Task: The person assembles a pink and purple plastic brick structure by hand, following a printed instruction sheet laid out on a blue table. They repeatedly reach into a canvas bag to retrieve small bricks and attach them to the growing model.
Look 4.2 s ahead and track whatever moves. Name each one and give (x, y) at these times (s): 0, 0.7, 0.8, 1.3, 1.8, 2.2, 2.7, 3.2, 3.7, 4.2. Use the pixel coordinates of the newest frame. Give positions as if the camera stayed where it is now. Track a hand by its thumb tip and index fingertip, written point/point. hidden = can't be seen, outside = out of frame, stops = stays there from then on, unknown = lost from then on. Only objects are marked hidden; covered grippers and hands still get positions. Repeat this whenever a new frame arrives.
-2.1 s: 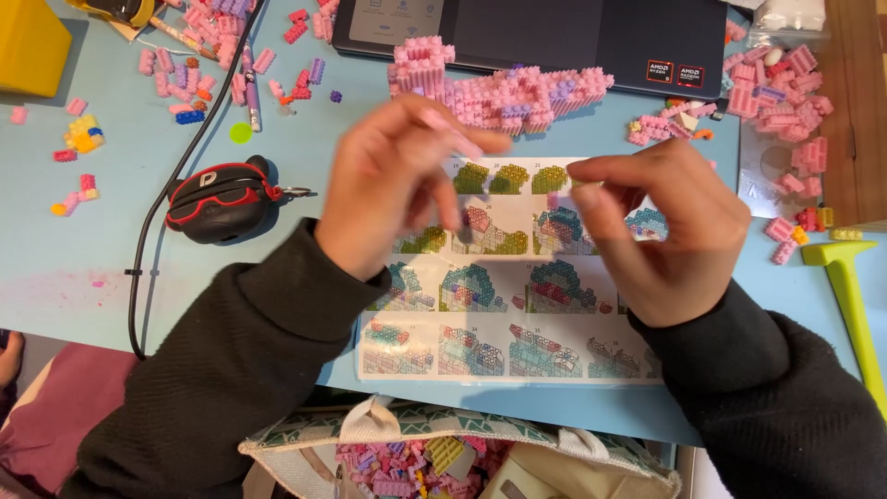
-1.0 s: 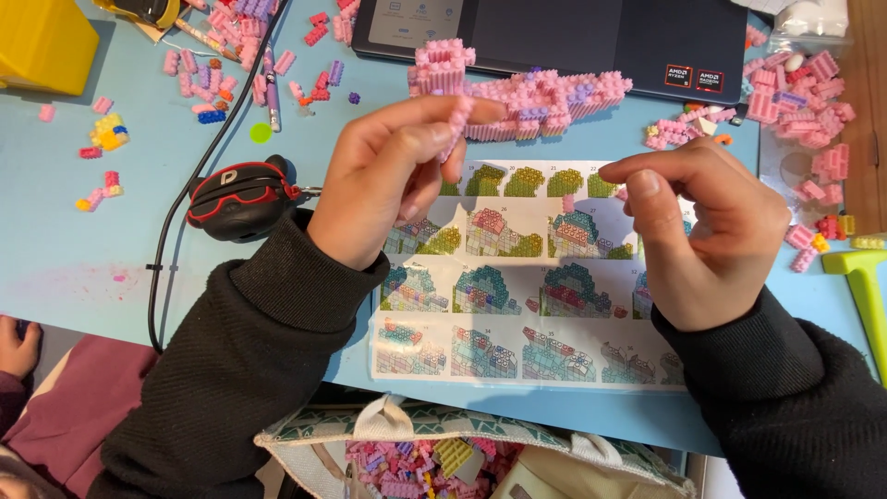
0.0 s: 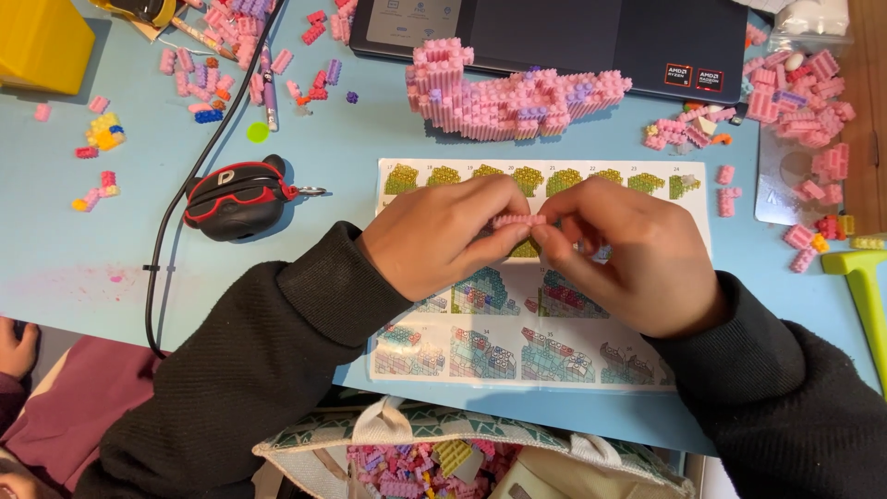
pink brick strip: (518, 220) (524, 250) (523, 253) (485, 216) (511, 215) (516, 225) (513, 218) (509, 211) hidden hidden
small pink brick: hidden hidden hidden hidden hidden hidden hidden (639, 160) (683, 186) (664, 205)
left hand: (522, 226)/(506, 229) (529, 258)/(507, 254) (526, 258)/(508, 254) (503, 210)/(493, 206) (513, 225)/(521, 209) (514, 235)/(511, 204) (507, 228)/(510, 236) (515, 225)/(511, 195) (519, 250)/(507, 236) (507, 247)/(504, 233)
right hand: (542, 233)/(548, 224) (548, 262)/(563, 262) (553, 267)/(558, 262) (535, 293)/(559, 317) (526, 245)/(557, 220) (536, 226)/(550, 226) (546, 227)/(548, 231) (636, 165)/(654, 174) (690, 196)/(683, 188) (723, 201)/(735, 203)

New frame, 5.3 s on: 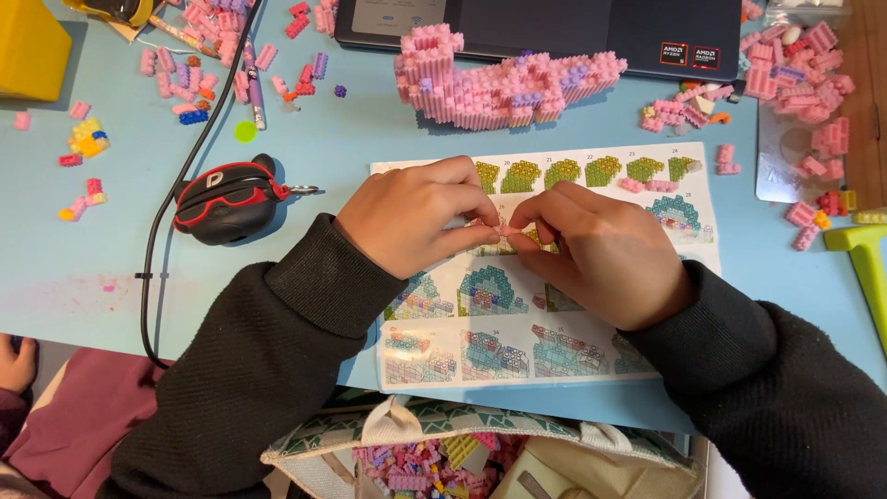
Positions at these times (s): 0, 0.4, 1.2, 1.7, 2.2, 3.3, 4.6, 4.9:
pink brick strip: (495, 230) (487, 224) (485, 226) (491, 224) (495, 226) hidden (488, 212) (492, 203)
small pink brick: (509, 230) (515, 226) hidden hidden (752, 225) stops
small pink brick: (729, 169) (729, 169) (729, 169) (600, 206) (515, 228) hidden hidden hidden
left hand: (494, 231)/(485, 225) (493, 233)/(483, 226) (485, 231)/(483, 224) (498, 230)/(487, 225) (502, 232)/(489, 222) (496, 225)/(483, 225) (488, 216)/(478, 205) (492, 197)/(484, 197)
right hand: (514, 238)/(524, 230) (519, 236)/(539, 229) (740, 232)/(764, 213) (606, 220)/(608, 206) (525, 230)/(538, 227) (539, 234)/(534, 282) (548, 193)/(548, 171) (533, 182)/(538, 176)

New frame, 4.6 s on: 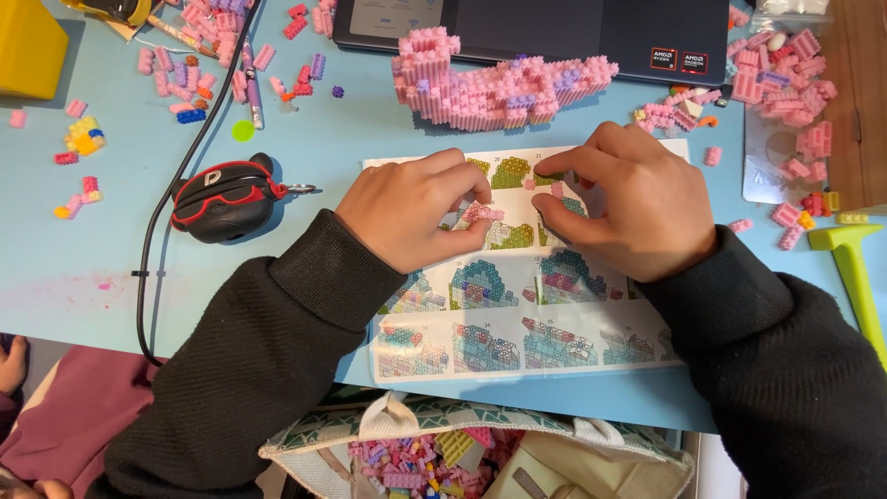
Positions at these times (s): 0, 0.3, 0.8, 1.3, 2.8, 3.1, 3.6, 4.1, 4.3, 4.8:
canvas bag of bricks: (474, 450) (474, 450) (474, 450) (474, 450) outside (445, 498) outside stops
left hand: (484, 217)/(473, 206) (488, 198)/(480, 198) (482, 194)/(479, 196) (478, 205)/(473, 209) outside outside outside outside outside outside
right hand: (543, 195)/(542, 173) (528, 184)/(532, 178) (518, 203)/(518, 184) (519, 208)/(517, 194) outside/(429, 482) (426, 384)/(389, 349) (401, 419)/(398, 416) (358, 454)/(384, 455) (416, 424)/(371, 424) (414, 435)/(399, 426)

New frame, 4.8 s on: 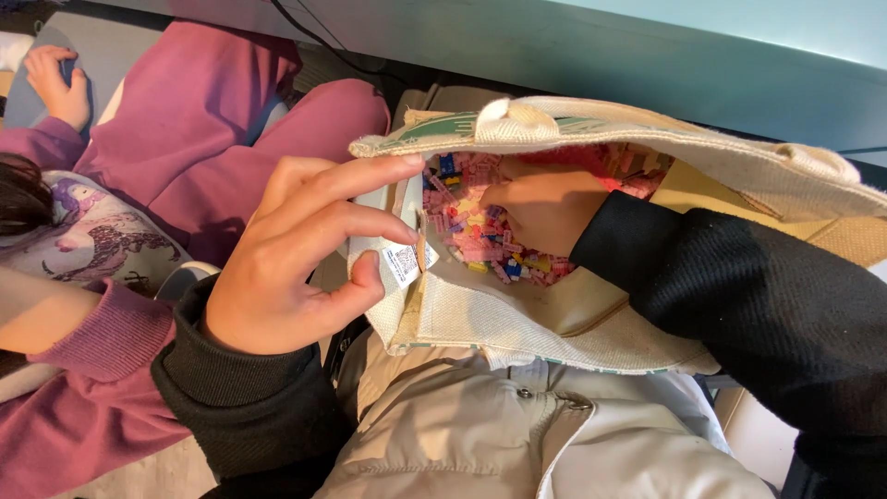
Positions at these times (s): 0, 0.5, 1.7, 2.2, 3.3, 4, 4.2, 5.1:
canvas bag of bricks: (579, 238) (576, 238) (578, 241) (579, 242) (580, 233) (583, 231) (582, 231) (604, 225)
left hand: (368, 242)/(403, 242) (365, 244)/(404, 244) (365, 253)/(408, 255) (370, 253)/(406, 254) (372, 253)/(412, 261) (366, 251)/(411, 259) (362, 251)/(409, 260) (100, 153)/(55, 60)
right hand: (514, 216)/(496, 208) (527, 206)/(528, 219) (545, 221)/(552, 230) (533, 215)/(544, 224) (503, 209)/(525, 211) (506, 206)/(509, 224) (512, 204)/(525, 224) (671, 289)/(662, 268)

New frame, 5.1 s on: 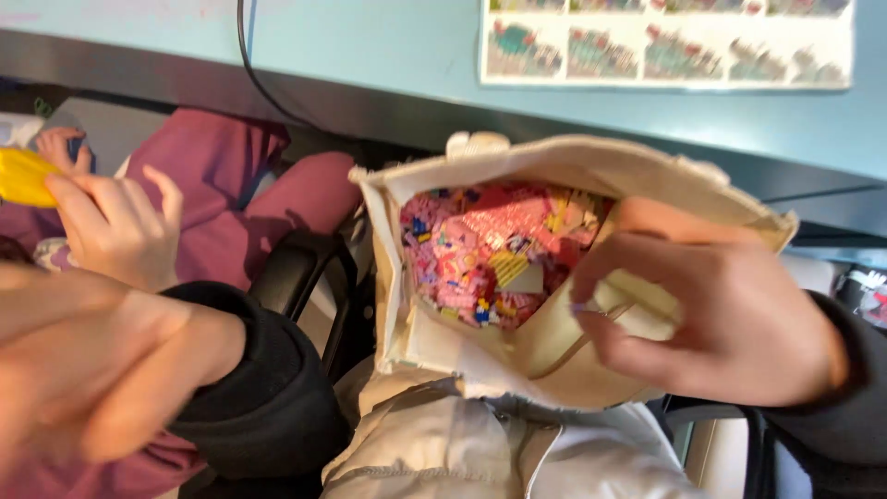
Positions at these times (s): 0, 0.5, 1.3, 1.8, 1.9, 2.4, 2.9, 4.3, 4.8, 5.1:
small purple brick: (577, 309) (713, 6) outside outside outside outside hidden outside outside outside
left hand: (107, 226)/(79, 152) outside outside outside outside outside outside outside outside outside
right hand: (582, 315)/(575, 299) (723, 18)/(721, 32) outside outside outside outside outside outside outside outside

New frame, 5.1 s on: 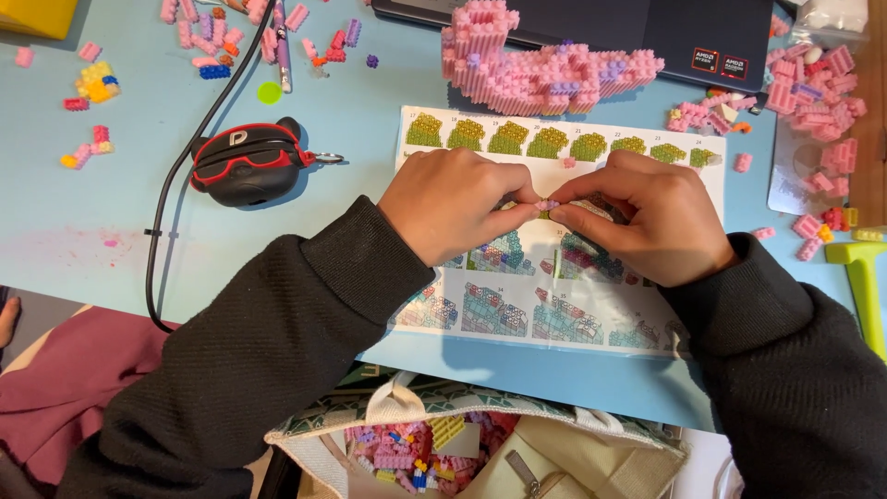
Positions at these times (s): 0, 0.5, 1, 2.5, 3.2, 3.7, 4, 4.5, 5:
small purple brick: (553, 205) (551, 207) (548, 200) (539, 207) (549, 208) (546, 207) (545, 207) (541, 203) (537, 198)
left hand: (532, 206)/(519, 205) (534, 210)/(518, 205) (534, 210)/(509, 209) (521, 209)/(513, 199) (518, 210)/(511, 201) (516, 211)/(510, 201) (515, 211)/(511, 202) (521, 209)/(503, 209) (523, 220)/(501, 213)
right hand: (559, 209)/(557, 196) (560, 210)/(555, 198) (604, 199)/(560, 186) (571, 198)/(571, 188) (562, 210)/(558, 199) (559, 210)/(555, 196) (563, 205)/(560, 199) (556, 199)/(588, 234) (625, 183)/(613, 168)

